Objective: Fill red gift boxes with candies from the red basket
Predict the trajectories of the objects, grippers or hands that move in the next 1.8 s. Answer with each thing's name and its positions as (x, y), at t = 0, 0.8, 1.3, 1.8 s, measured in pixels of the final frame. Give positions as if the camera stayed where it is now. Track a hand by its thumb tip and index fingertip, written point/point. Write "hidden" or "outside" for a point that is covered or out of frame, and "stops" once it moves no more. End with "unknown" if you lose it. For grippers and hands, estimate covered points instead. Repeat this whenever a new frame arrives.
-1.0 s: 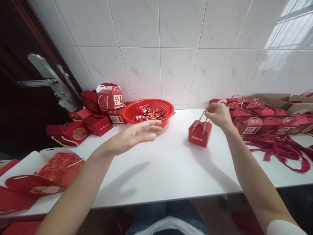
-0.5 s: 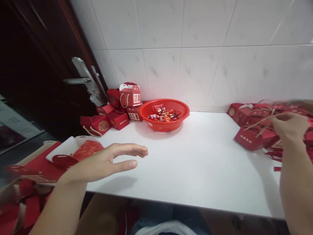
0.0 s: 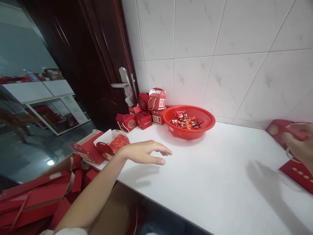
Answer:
small red gift box with gold lettering and rope handles: (299, 174) (287, 158) stops
red gift box with white label and white interior: (157, 100) (157, 100) (158, 98) (161, 92)
left hand: (165, 163)/(171, 156) (123, 115)/(122, 114) (164, 94)/(158, 97) (163, 86)/(159, 90)
right hand: (279, 126)/(282, 127) (169, 197)/(168, 195) (164, 195)/(169, 191) unknown

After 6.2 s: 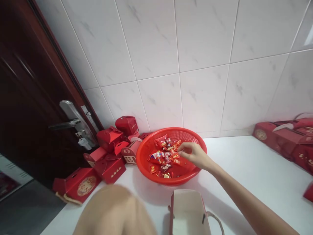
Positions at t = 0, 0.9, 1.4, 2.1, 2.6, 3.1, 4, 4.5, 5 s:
bunch of candies with a red and gold snack packet: hidden hidden hidden hidden hidden (184, 138) (188, 136) (189, 138) (191, 137)
left hand: outside/(161, 221) (172, 156)/(171, 155) (174, 152)/(175, 148) (167, 160)/(168, 153) (178, 148)/(178, 144) (182, 137)/(181, 129) (169, 149)/(172, 150) (177, 154)/(175, 151) (185, 159)/(186, 155)
right hand: (179, 152)/(178, 154) (186, 143)/(186, 145) (188, 137)/(187, 139) (188, 136)/(187, 139) (186, 140)/(186, 139) (184, 138)/(182, 133) (187, 136)/(187, 133) (187, 139)/(186, 136) (190, 138)/(189, 134)

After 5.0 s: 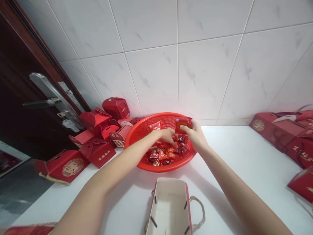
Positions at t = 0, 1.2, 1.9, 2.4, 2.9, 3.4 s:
left hand: (176, 147)/(177, 143) (170, 142)/(174, 142) (173, 128)/(172, 128) (182, 123)/(180, 121) (175, 135)/(173, 135) (161, 146)/(162, 146)
right hand: (181, 125)/(181, 121) (183, 122)/(184, 120) (186, 120)/(185, 119) (182, 119)/(185, 119) (179, 124)/(185, 120) (178, 125)/(184, 121)

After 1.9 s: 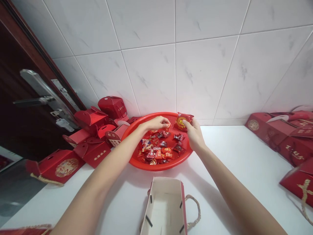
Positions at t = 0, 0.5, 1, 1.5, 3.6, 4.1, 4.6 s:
bunch of candies with a red and gold snack packet: (184, 122) (183, 122) (184, 122) (182, 122) (175, 124) stops
left hand: (170, 127)/(169, 128) (178, 122)/(176, 121) (171, 135)/(170, 134) (158, 146)/(158, 145) unknown
right hand: (182, 119)/(182, 118) (179, 119)/(181, 119) (175, 123)/(181, 119) (174, 124)/(181, 120) (168, 127)/(170, 121) stops

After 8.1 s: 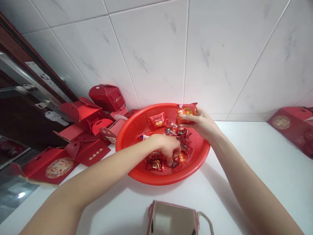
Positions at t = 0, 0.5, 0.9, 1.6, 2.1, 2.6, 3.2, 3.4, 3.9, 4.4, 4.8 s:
left hand: (168, 166)/(173, 159) (173, 156)/(177, 151) (168, 149)/(170, 146) (165, 136)/(166, 138) (185, 148)/(181, 147) (182, 135)/(175, 136) (182, 133)/(179, 136) (182, 132)/(179, 136) (172, 140)/(178, 141) (173, 147)/(166, 143) (177, 121)/(169, 128)

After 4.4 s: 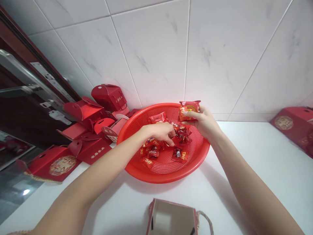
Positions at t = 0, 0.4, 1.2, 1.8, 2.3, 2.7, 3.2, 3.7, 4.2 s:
left hand: (173, 146)/(166, 142) (177, 121)/(169, 127) (179, 108)/(177, 110) (176, 106)/(176, 110) (162, 140)/(163, 137) (163, 142)/(163, 138) (170, 118)/(171, 117) (174, 108)/(173, 106) (171, 113)/(174, 111)

